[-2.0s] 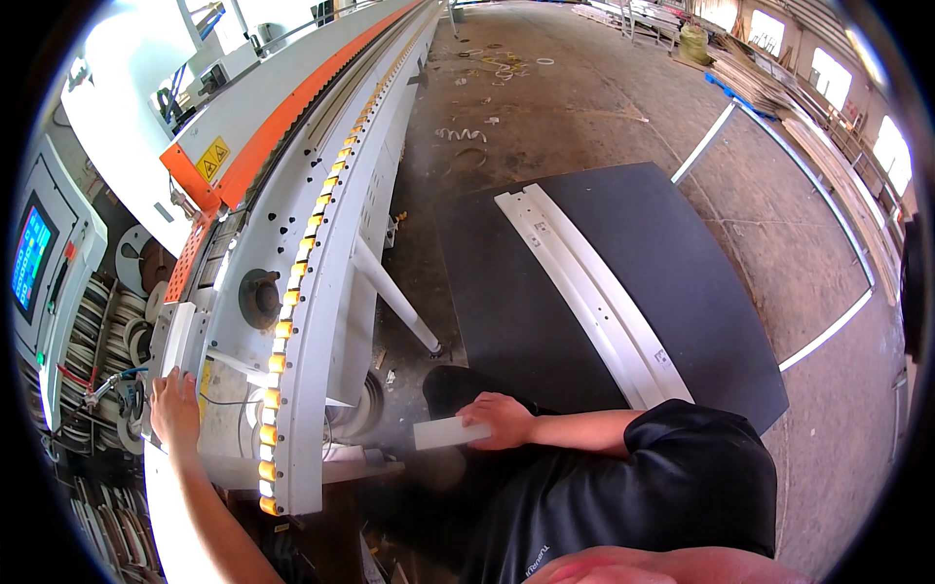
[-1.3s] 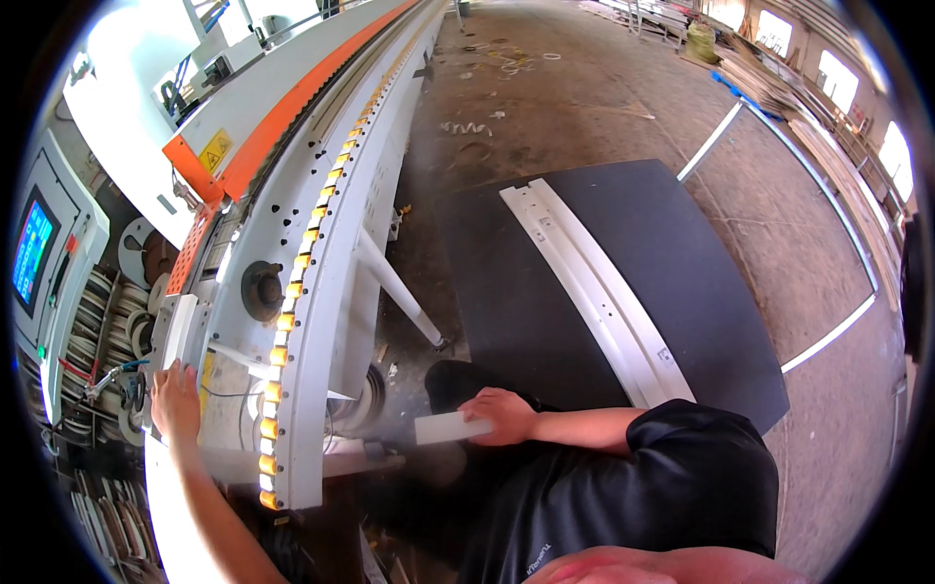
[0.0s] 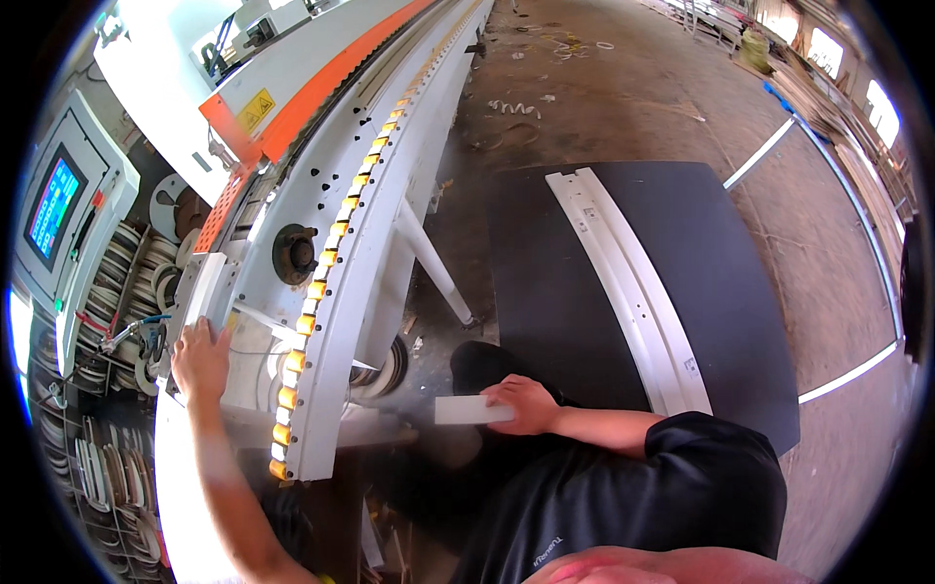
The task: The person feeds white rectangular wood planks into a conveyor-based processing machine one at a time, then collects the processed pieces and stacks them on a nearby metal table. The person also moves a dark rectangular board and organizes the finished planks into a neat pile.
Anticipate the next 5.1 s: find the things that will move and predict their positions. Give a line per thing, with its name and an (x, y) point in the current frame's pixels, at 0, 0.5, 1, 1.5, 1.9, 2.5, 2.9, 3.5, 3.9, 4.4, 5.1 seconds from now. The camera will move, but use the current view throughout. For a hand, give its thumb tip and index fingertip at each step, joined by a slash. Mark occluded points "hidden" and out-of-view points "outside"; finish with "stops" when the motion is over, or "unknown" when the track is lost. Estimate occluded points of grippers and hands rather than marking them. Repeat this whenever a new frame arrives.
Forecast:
short white plank: (205, 289) (203, 289) (234, 223) (257, 189) hidden hidden hidden hidden hidden hidden hidden
short white plank: (475, 409) (475, 410) (475, 407) (476, 400) (467, 377) (269, 304) (207, 299) (208, 291) stops
left hand: (222, 333)/(200, 319) (232, 329)/(201, 319) (259, 257)/(228, 248) (280, 219)/(257, 208) (425, 396)/(427, 363) (261, 364)/(240, 342) (200, 331)/(193, 324) (214, 323)/(203, 310) (227, 315)/(208, 317) (226, 320)/(201, 306) (229, 323)/(200, 310)
right hand: (493, 422)/(492, 405) (497, 423)/(493, 402) (499, 421)/(498, 399) (499, 417)/(500, 394) (496, 392)/(503, 373) (501, 392)/(505, 374) (500, 426)/(498, 416) (501, 419)/(497, 410) (500, 416)/(497, 407) (621, 326)/(639, 305) (628, 338)/(640, 319)

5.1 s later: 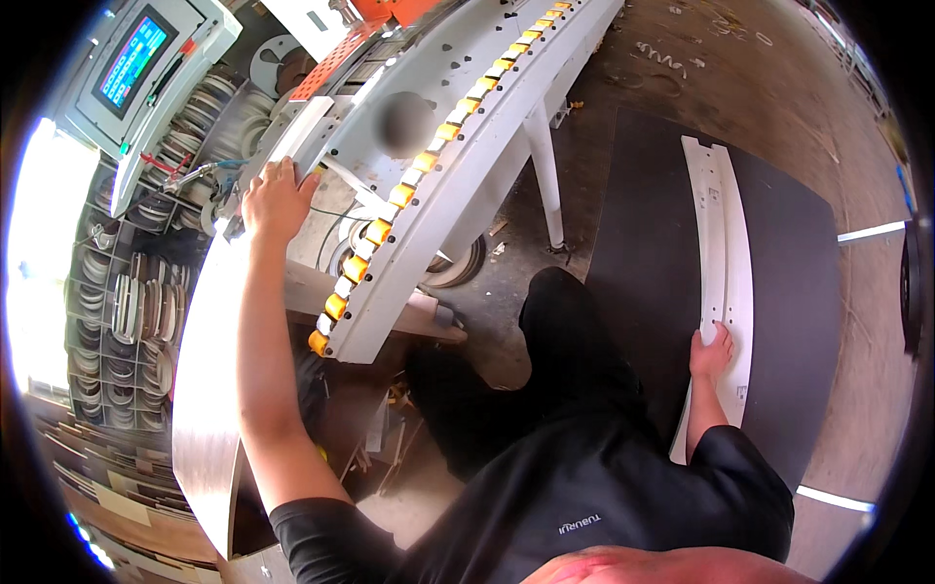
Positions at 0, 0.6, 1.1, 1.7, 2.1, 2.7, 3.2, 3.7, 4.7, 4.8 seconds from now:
short white plank: (299, 136) (300, 131) (298, 135) (315, 110) (357, 61) hidden hidden hidden hidden hidden
long white plank: (716, 292) (713, 288) (713, 290) (712, 290) (713, 288) (714, 287) (857, 250) (850, 302) (380, 227) (313, 230)
left hand: (313, 177)/(283, 159) (312, 181)/(285, 157) (311, 183)/(284, 157) (331, 158)/(302, 135) (373, 107)/(342, 84) (441, 134)/(429, 93) (431, 257)/(435, 191) (437, 304)/(446, 236) (306, 327)/(289, 288) (267, 321)/(255, 289)
right hand: (701, 334)/(719, 322) (701, 336)/(719, 324) (699, 335)/(718, 323) (701, 337)/(720, 325) (699, 338)/(719, 326) (703, 311)/(719, 303) (838, 265)/(868, 266) (827, 279)/(856, 275) (582, 328)/(601, 285) (582, 329)/(598, 291)

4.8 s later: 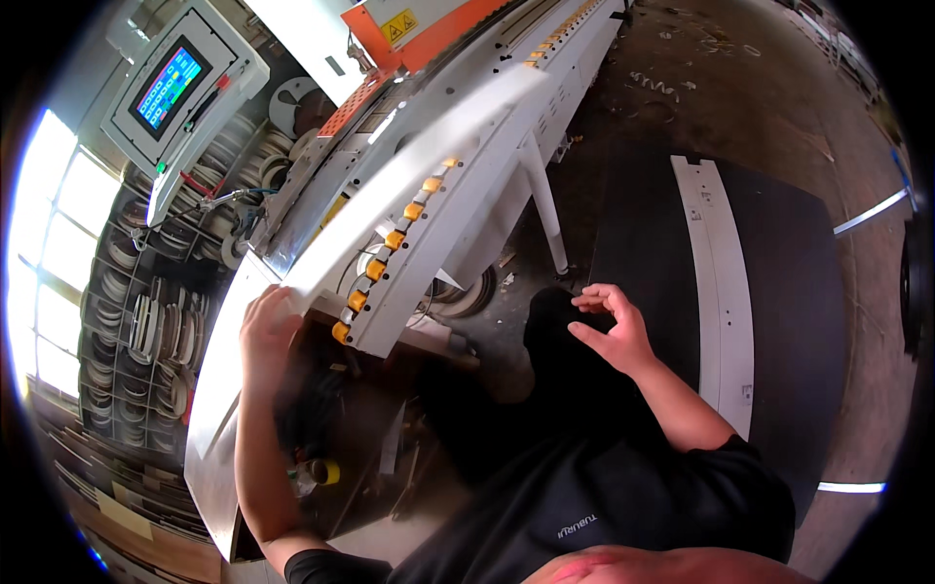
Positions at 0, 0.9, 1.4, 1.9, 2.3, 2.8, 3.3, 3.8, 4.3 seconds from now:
long white plank: (339, 241) (282, 224) (283, 216) (305, 179) (297, 202) (286, 222) (310, 181) (347, 131) (368, 109)
left hand: (294, 321)/(285, 291) (294, 229)/(292, 223) (293, 215)/(290, 212) (331, 162)/(328, 160) (294, 226)/(291, 218) (240, 321)/(238, 321) (271, 255)/(269, 254) (301, 195)/(296, 197) (308, 184)/(307, 175)
right hand: (574, 327)/(586, 293) (556, 359)/(557, 342) (549, 353)/(552, 339) (550, 347)/(554, 333) (556, 343)/(559, 330) (552, 343)/(554, 332) (550, 343)/(552, 333) (552, 342)/(554, 333) (708, 333)/(728, 321)

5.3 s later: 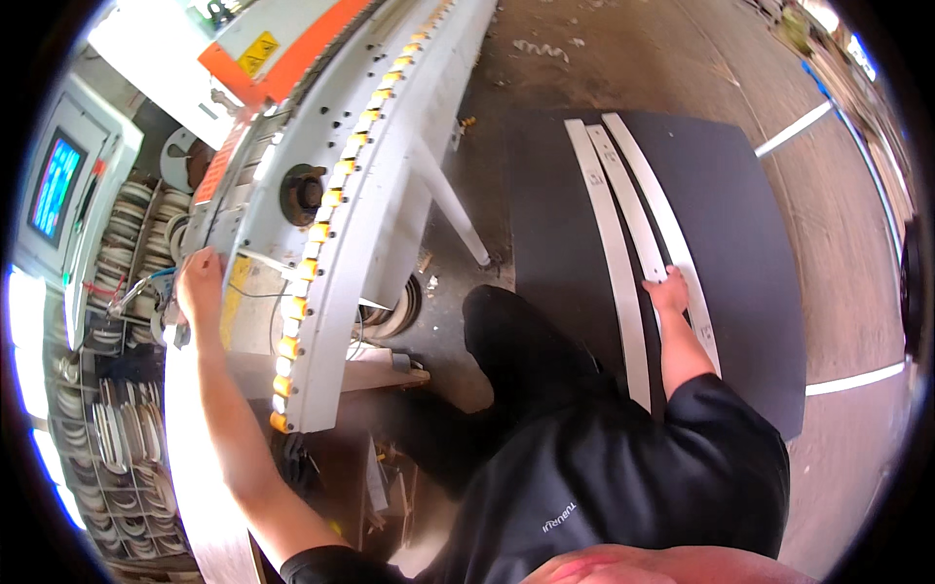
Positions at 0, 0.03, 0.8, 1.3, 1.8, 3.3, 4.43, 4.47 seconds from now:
long white plank: (647, 248) (649, 248) (812, 206) (669, 204) (416, 409) (184, 313) (189, 295) (189, 294)
left hand: (212, 256)/(207, 250) (213, 255)/(209, 249) (215, 253)/(212, 245) (369, 262)/(371, 227) (384, 412)/(373, 388) (195, 309)/(195, 304) (196, 304)/(184, 298) (195, 304)/(181, 297)
right hand: (648, 283)/(669, 271) (651, 282)/(671, 268) (798, 196)/(827, 198) (688, 285)/(737, 229) (492, 393)/(474, 309) (502, 368)/(496, 349) (494, 361)/(493, 346) (493, 360)/(492, 346)

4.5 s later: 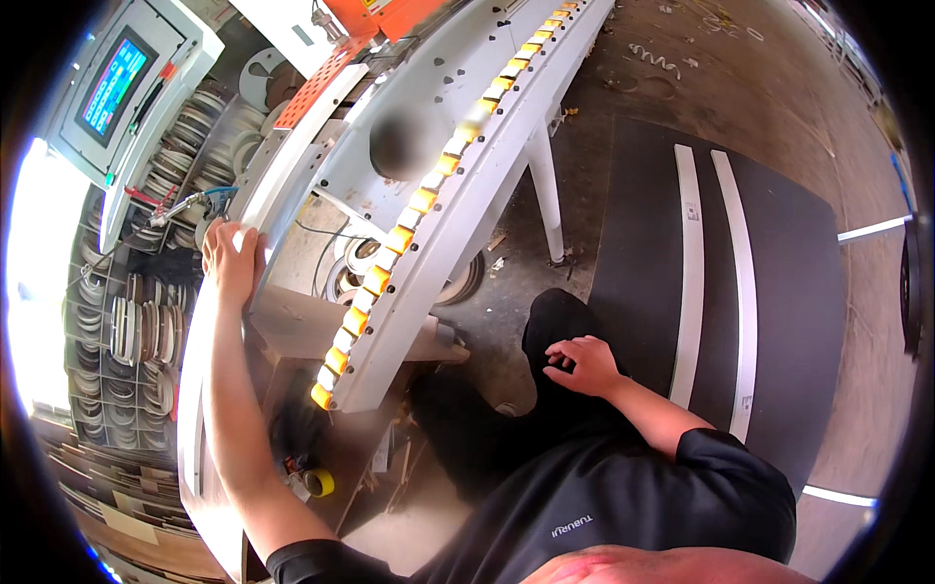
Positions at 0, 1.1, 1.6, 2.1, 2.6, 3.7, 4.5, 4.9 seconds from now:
long white plank: (245, 222) (253, 203) (232, 267) (247, 234) (309, 129) (323, 92) hidden hidden
long white plank: (694, 273) (694, 273) (694, 273) (694, 273) (694, 273) (713, 316) (404, 441) (256, 332)
left hand: (250, 232)/(235, 221) (271, 195)/(259, 178) (208, 357)/(202, 354) (230, 285)/(227, 284) (266, 202)/(263, 203) (279, 195)/(278, 182) (473, 410)/(487, 404) (263, 380)/(242, 356)
right hand: (550, 371)/(553, 356) (557, 362)/(561, 346) (558, 361)/(561, 347) (557, 359)/(559, 346) (557, 361)/(559, 346) (703, 369)/(724, 356) (599, 378)/(618, 350) (591, 383)/(597, 375)

